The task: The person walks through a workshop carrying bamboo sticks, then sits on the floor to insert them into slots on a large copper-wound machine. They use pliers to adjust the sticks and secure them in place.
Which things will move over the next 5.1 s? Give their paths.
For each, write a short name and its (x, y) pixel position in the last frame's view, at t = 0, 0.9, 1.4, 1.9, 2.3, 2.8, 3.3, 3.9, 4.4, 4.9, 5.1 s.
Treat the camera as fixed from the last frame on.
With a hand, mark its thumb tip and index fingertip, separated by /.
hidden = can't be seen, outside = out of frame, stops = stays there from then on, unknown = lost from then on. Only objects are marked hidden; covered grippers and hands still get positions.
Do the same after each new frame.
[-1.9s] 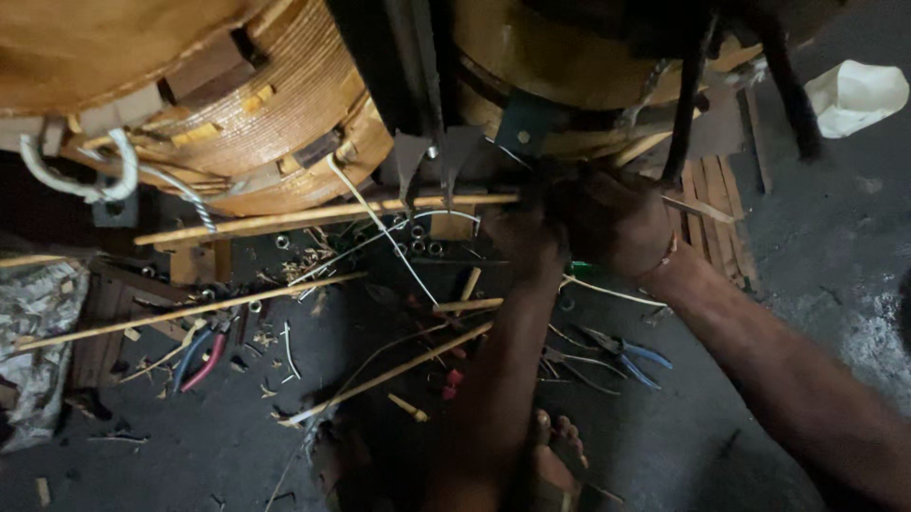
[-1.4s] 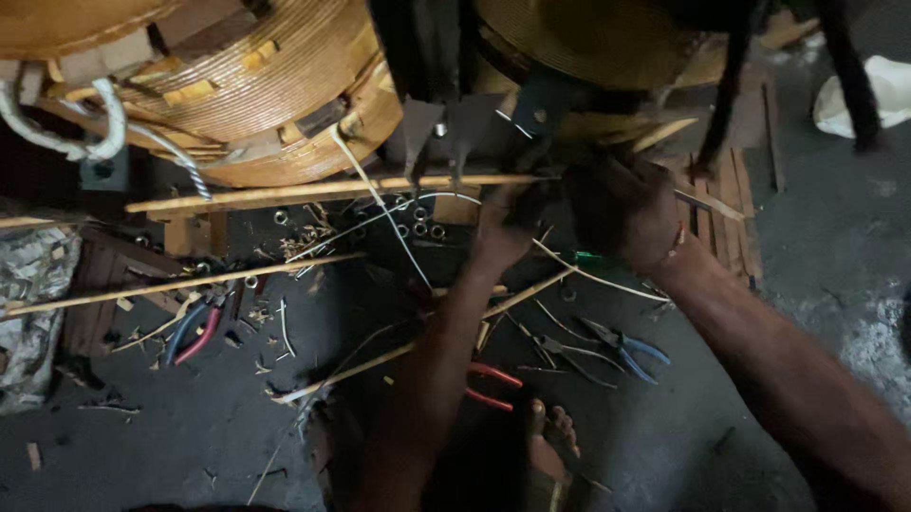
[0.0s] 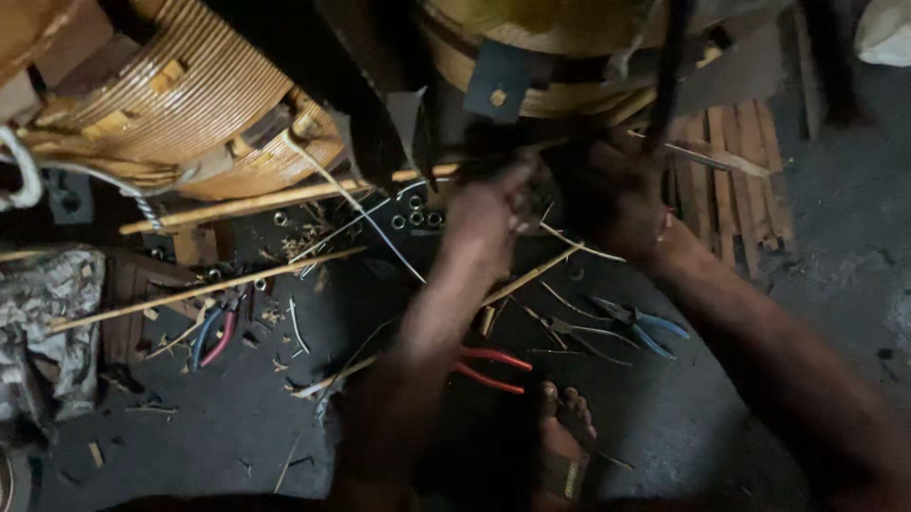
thin silver wire: (541, 146) (510, 123) (507, 130) (513, 142) (518, 153) (524, 167) (512, 185) (504, 152) (500, 143) (521, 157) (527, 163)
left hand: (517, 155)/(534, 160) (532, 142)/(528, 147) (534, 199)/(525, 160) (558, 189)/(547, 173) (539, 217)/(524, 201) (522, 233)/(525, 212) (533, 188)/(522, 174) (516, 175)/(526, 167) (529, 167)/(526, 153) (520, 190)/(499, 162) (535, 187)/(526, 143)

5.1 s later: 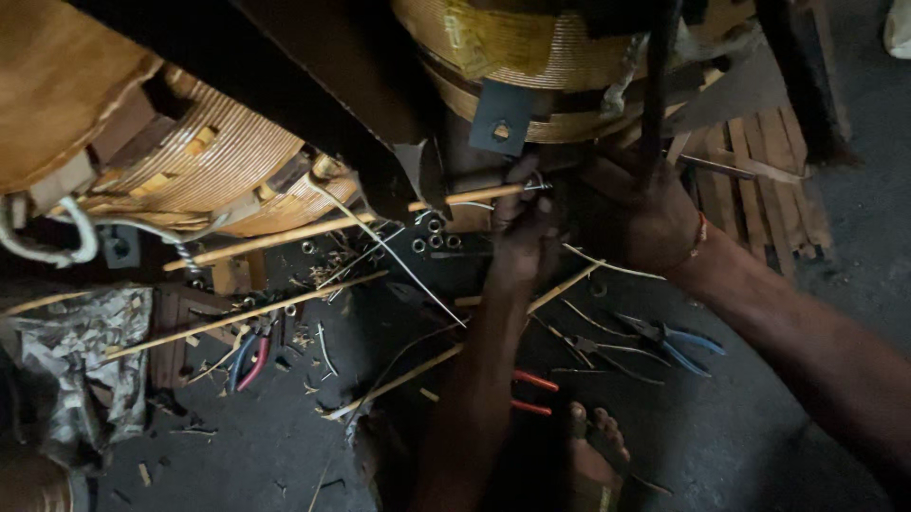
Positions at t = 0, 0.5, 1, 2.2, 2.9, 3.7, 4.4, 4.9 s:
thin silver wire: (537, 182) (537, 193) (532, 192) (533, 203) hidden hidden (544, 197) (548, 196)
left hand: (546, 205)/(535, 163) (532, 208)/(539, 200) (528, 206)/(538, 194) (552, 214)/(547, 206) (528, 175)/(540, 163) (550, 208)/(557, 205) (541, 229)/(547, 202) (540, 205)/(546, 216)
right hand: (566, 211)/(559, 186) (575, 216)/(563, 192) (576, 221)/(567, 200) (576, 220)/(580, 217) (590, 217)/(594, 219) (584, 209)/(568, 194) (570, 225)/(565, 204) (581, 242)/(590, 238)

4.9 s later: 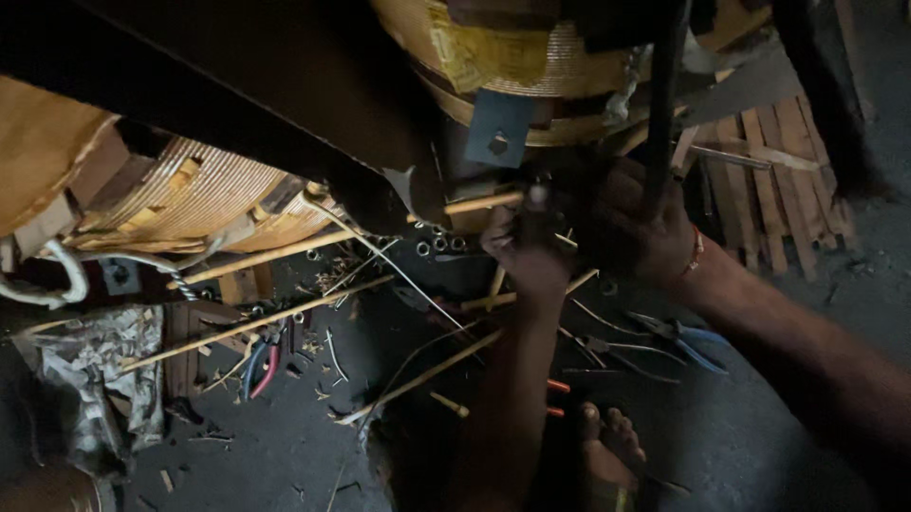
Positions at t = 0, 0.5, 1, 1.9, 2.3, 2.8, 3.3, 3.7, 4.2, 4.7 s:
red-handled pliers: (555, 398) (555, 398) (555, 398) (555, 398) (555, 398) (627, 394) (672, 202) (656, 213) (645, 215) (641, 270)
thin silver wire: (541, 182) (539, 189) hidden hidden (578, 216) stops
left hand: (535, 192)/(541, 202) (525, 197)/(529, 169) (508, 204)/(523, 185) (534, 209)/(524, 198) (504, 203)/(528, 168) (511, 202)/(543, 184) (505, 212)/(525, 198) (507, 213)/(531, 203) (505, 218)/(523, 206) (511, 211)/(531, 202)
right hand: (577, 228)/(586, 223) (579, 208)/(572, 195) (583, 211)/(588, 211) (628, 243)/(617, 222) (554, 434)/(535, 407) (645, 389)/(616, 365) (646, 228)/(651, 206) (624, 229)/(634, 214) (607, 247)/(609, 210) (626, 318)/(617, 281)

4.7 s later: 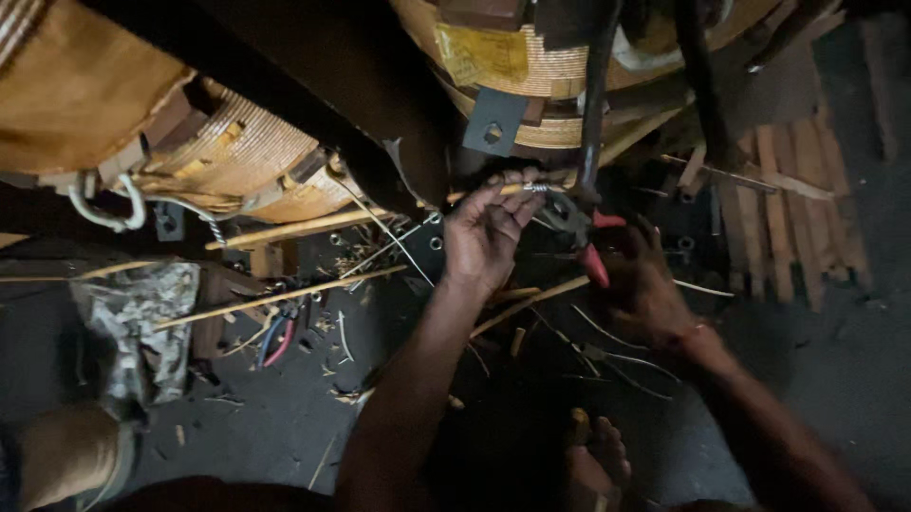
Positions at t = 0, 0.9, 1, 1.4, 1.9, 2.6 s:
red-handled pliers: (585, 238) (567, 256) (568, 257) (588, 260) (551, 296) (565, 284)
left hand: (490, 189)/(509, 182) (506, 189)/(521, 177) (511, 188)/(525, 177) (557, 201)/(576, 170) (564, 180)/(577, 164) (563, 185)/(581, 172)
right hand: (600, 308)/(591, 269) (566, 292)/(590, 253) (566, 297)/(591, 242) (594, 302)/(594, 264) (584, 342)/(569, 279) (587, 331)/(578, 266)

